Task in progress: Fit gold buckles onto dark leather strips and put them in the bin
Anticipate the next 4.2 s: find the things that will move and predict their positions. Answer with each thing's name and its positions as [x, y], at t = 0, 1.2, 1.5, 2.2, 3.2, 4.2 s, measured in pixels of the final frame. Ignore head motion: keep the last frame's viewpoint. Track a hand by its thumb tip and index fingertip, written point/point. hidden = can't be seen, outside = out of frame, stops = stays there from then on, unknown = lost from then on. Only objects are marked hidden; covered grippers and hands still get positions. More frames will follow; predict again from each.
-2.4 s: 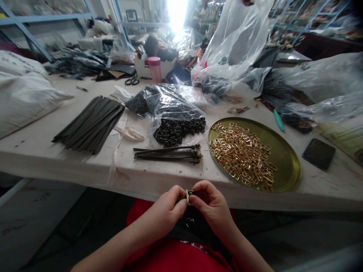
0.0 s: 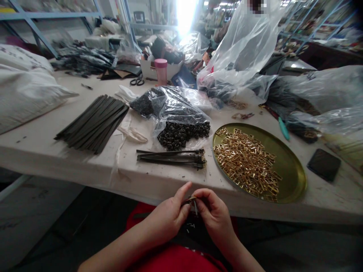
dark leather strip: [192, 203] [191, 207] [184, 194] [170, 175] [189, 186] [183, 194]
gold buckle: [195, 204] [196, 206] [189, 194] [178, 173] [193, 184] [195, 188]
small dark keeper loop: hidden hidden hidden [183, 138] [196, 183] [189, 193]
left hand: [189, 207]/[191, 184] [193, 212]/[195, 200] [189, 193]/[193, 196] [175, 173]/[177, 178] [190, 189]/[195, 181] [185, 197]/[187, 191]
right hand: [196, 200]/[194, 199] [198, 203]/[195, 210] [192, 181]/[192, 190] [184, 139]/[183, 140] [195, 187]/[195, 184] [191, 190]/[190, 182]

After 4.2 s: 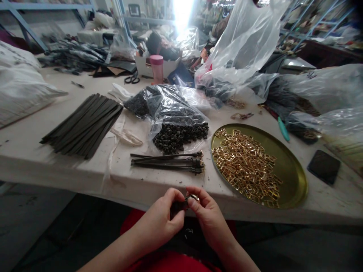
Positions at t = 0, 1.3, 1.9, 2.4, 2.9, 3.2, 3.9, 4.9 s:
dark leather strip: [180, 206] [182, 234] [180, 225] [182, 224] [181, 234] [182, 241] [179, 232] [178, 254]
gold buckle: [193, 198] [192, 240] [188, 227] [191, 225] [190, 234] [191, 240] [188, 234] [186, 257]
small dark keeper loop: [186, 203] [184, 237] [182, 227] [185, 225] [183, 236] [184, 243] [181, 234] hidden
left hand: [182, 209]/[185, 201] [181, 239]/[176, 243] [181, 230]/[177, 232] [180, 230]/[178, 233] [180, 238]/[175, 241] [178, 246]/[175, 248] [175, 235]/[173, 239] [178, 259]/[175, 263]
right hand: [189, 201]/[187, 191] [195, 229]/[189, 226] [191, 226]/[191, 221] [194, 222]/[186, 215] [193, 230]/[189, 224] [194, 234]/[191, 225] [191, 230]/[189, 227] [185, 257]/[181, 254]

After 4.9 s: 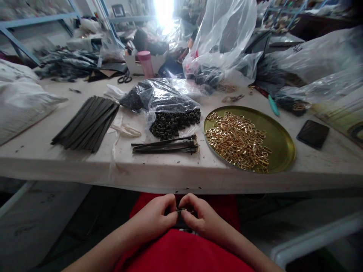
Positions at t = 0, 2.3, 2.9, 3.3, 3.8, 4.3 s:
dark leather strip: [178, 212] hidden [161, 151] stops
gold buckle: [183, 210] hidden [189, 153] stops
dark leather strip: hidden [80, 119] [168, 173] [175, 182] [175, 173] [174, 168]
left hand: [178, 215]/[175, 218] [96, 124]/[96, 124] [163, 181]/[164, 181] [177, 183]/[172, 184] [174, 176]/[174, 176] [165, 174]/[166, 177]
right hand: [184, 214]/[180, 213] [173, 148]/[172, 138] [180, 154]/[184, 163] [175, 168]/[179, 171] [176, 161]/[178, 163] [192, 152]/[195, 160]

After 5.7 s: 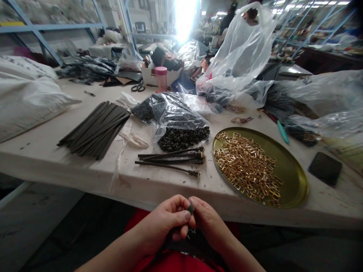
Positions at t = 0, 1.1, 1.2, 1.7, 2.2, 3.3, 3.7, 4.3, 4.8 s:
dark leather strip: [190, 211] [184, 201] [186, 204] [183, 197] [179, 181] [163, 179] [181, 181] [184, 189] [194, 188]
small dark keeper loop: hidden hidden hidden hidden hidden [189, 160] [193, 179] [191, 185] hidden
left hand: [194, 215]/[189, 213] [184, 208]/[185, 205] [185, 210]/[188, 209] [185, 200]/[184, 203] [180, 183]/[179, 185] [173, 168]/[169, 175] [179, 183]/[177, 188] [182, 190]/[180, 195] [188, 191]/[189, 182]
right hand: [191, 197]/[190, 212] [197, 202]/[196, 212] [200, 195]/[196, 205] [192, 185]/[195, 195] [198, 157]/[197, 155] [190, 162]/[189, 161] [194, 180]/[188, 173] [190, 186]/[191, 184] [191, 192]/[190, 188]

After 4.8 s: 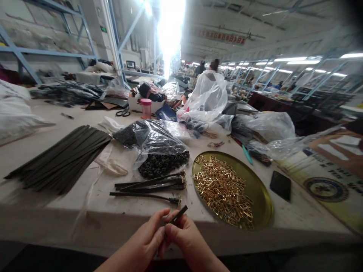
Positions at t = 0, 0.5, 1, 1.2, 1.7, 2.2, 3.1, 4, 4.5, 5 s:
dark leather strip: [173, 221] [164, 207] [166, 203] [168, 210] [161, 224] [162, 223] [166, 230] [167, 235] stops
gold buckle: hidden [197, 174] [190, 184] [177, 212] [169, 229] [168, 226] [172, 233] [174, 238] [174, 238] [174, 241]
left hand: [166, 226]/[169, 214] [166, 207]/[162, 219] [168, 208]/[168, 215] [176, 216]/[174, 217] [170, 231]/[167, 237] [168, 232]/[168, 234] [173, 243]/[172, 245] [173, 246]/[172, 251] [174, 246]/[173, 250] [175, 247]/[172, 255]
right hand: [169, 227]/[169, 221] [199, 173]/[201, 171] [190, 185]/[192, 188] [174, 218]/[175, 214] [171, 229]/[174, 224] [170, 230]/[171, 231] [176, 235]/[175, 241] [180, 237]/[177, 243] stops

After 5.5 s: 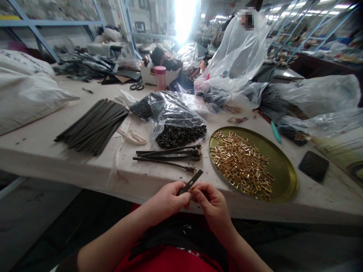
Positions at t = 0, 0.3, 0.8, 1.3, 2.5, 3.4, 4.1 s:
dark leather strip: [186, 187] [185, 188] [187, 192] [185, 191] [189, 182] [183, 206] [188, 202]
gold buckle: [192, 192] [192, 191] [192, 195] [192, 195] [188, 185] [186, 205] [189, 199]
left hand: [190, 197]/[189, 201] [191, 195]/[190, 198] [191, 198]/[189, 202] [191, 198]/[190, 202] [190, 186]/[189, 190] [185, 202]/[181, 206] [189, 202]/[184, 205]
right hand: [195, 191]/[194, 194] [196, 196]/[193, 198] [197, 198]/[195, 201] [196, 198]/[192, 200] [191, 180]/[190, 184] [189, 209]/[184, 202] [191, 200]/[194, 200]

